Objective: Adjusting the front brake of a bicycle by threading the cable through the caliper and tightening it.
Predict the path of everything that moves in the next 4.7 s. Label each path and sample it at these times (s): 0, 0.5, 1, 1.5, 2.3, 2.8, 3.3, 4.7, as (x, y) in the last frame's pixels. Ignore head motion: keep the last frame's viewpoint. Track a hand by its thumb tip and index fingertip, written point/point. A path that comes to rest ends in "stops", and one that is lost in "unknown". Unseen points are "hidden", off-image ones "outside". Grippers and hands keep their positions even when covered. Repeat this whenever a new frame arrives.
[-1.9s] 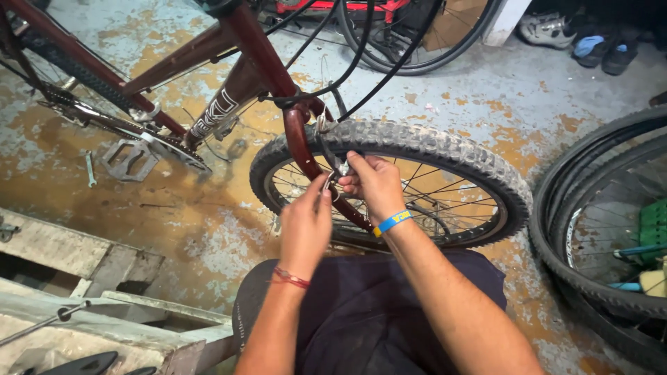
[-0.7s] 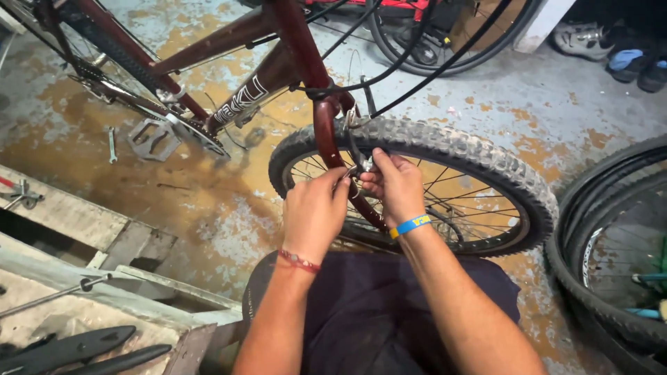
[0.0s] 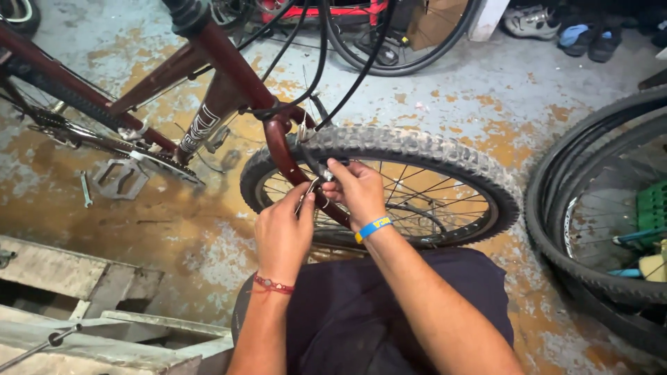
metal hex key: (304, 197) (306, 194) (306, 196) (307, 198) (309, 196) (312, 196) (319, 194) (308, 191)
left hand: (310, 194)/(310, 184) (311, 194)/(312, 183) (310, 193)/(311, 183) (313, 196)/(310, 183) (313, 198)/(312, 184) (315, 196)/(314, 183) (323, 206)/(314, 183) (306, 200)/(310, 188)

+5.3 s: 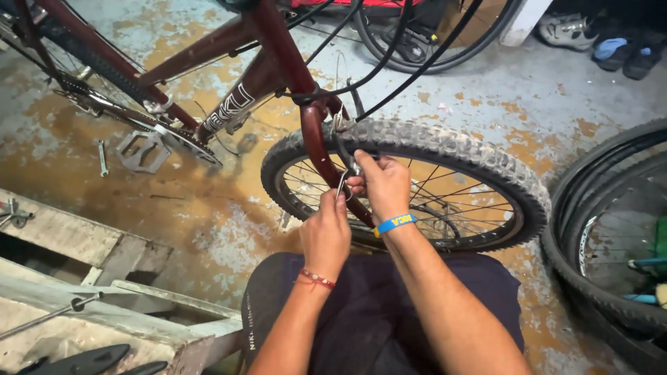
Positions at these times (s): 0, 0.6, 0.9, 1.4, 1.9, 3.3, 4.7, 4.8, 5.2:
left hand: (342, 199)/(339, 195) (343, 200)/(341, 199) (344, 199)/(342, 197) (344, 199)/(340, 198) (347, 198)/(344, 204) (339, 195)/(338, 206) (343, 188)/(350, 200) (342, 182)/(353, 198) (342, 184)/(348, 202)
right hand: (358, 152)/(359, 167) (357, 162)/(356, 169) (358, 162)/(355, 170) (364, 171)/(369, 174) (366, 159)/(371, 178) (357, 151)/(364, 175) (359, 154)/(364, 176) stops

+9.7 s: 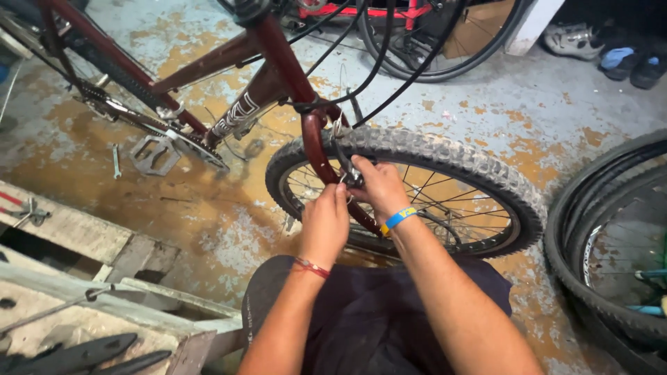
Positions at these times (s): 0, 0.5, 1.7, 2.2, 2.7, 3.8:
metal hex key: (342, 179) (338, 177) (340, 180) (376, 222) hidden outside
left hand: (340, 184)/(345, 196) (339, 189)/(334, 205) (339, 184)/(336, 200) (382, 222)/(387, 232) (482, 339)/(457, 372) outside
right hand: (352, 156)/(354, 175) (353, 155)/(355, 171) (355, 153)/(353, 168) (385, 208)/(384, 203) (553, 271)/(527, 260) outside

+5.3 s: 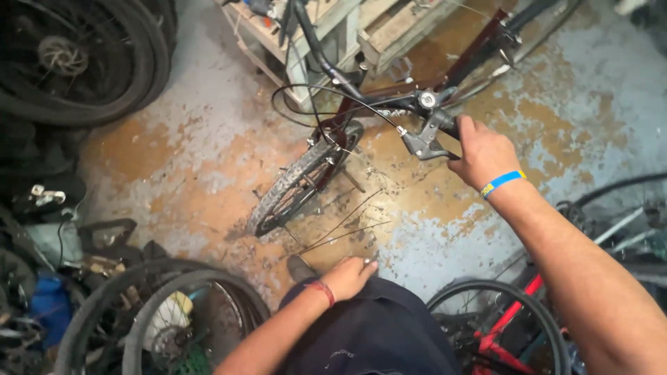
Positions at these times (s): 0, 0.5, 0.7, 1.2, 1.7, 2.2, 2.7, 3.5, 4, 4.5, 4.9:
maroon bicycle: (375, 104) (371, 114) (370, 113) (374, 116) (374, 117) (378, 119) (378, 120) (319, 78) (323, 80) (328, 71) (304, 45)
metal hex key: (368, 261) (380, 252) (378, 255) (380, 259) (383, 263) (386, 263) (388, 256) hidden hidden hidden hidden
left hand: (376, 262)/(365, 278) (392, 254)/(383, 272) (390, 257)/(382, 274) (390, 260)/(382, 277) (394, 264)/(385, 281) (396, 264)/(389, 281) (399, 258)/(391, 278) (318, 177)/(320, 162) (297, 175)/(292, 162) (282, 175)/(284, 169) (276, 244)/(257, 239)
right hand: (448, 169)/(461, 123) (451, 163)/(465, 125) (438, 178)/(461, 121) (435, 188)/(464, 112) (440, 186)/(463, 115) (441, 183)/(462, 115) (446, 176)/(469, 110) (344, 108)/(342, 121) (329, 87)/(338, 80) (341, 77)/(346, 71) (339, 54)/(340, 54)

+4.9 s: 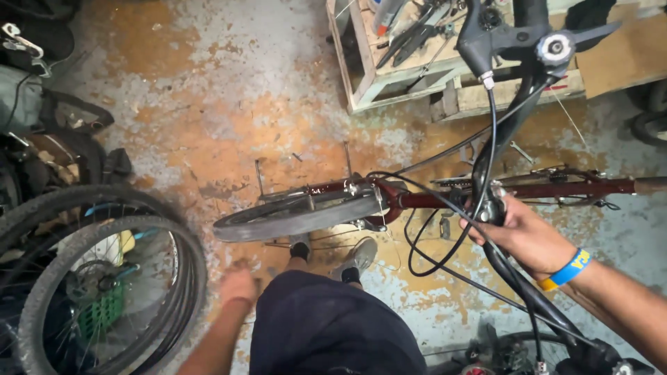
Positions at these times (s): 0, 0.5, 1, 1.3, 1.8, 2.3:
maroon bicycle: (438, 200) (438, 198) (438, 200) (433, 197) (416, 198) (438, 209)
left hand: (256, 280)/(239, 262) (314, 264)/(311, 245) (276, 230)/(275, 220) (241, 276)/(237, 267) (290, 281)/(286, 267) (323, 277)/(324, 262)
right hand: (465, 226)/(466, 224) (465, 226)/(464, 217) (457, 230)/(462, 211) (451, 226)/(455, 209) (423, 226)/(439, 223) (454, 247)/(463, 213)

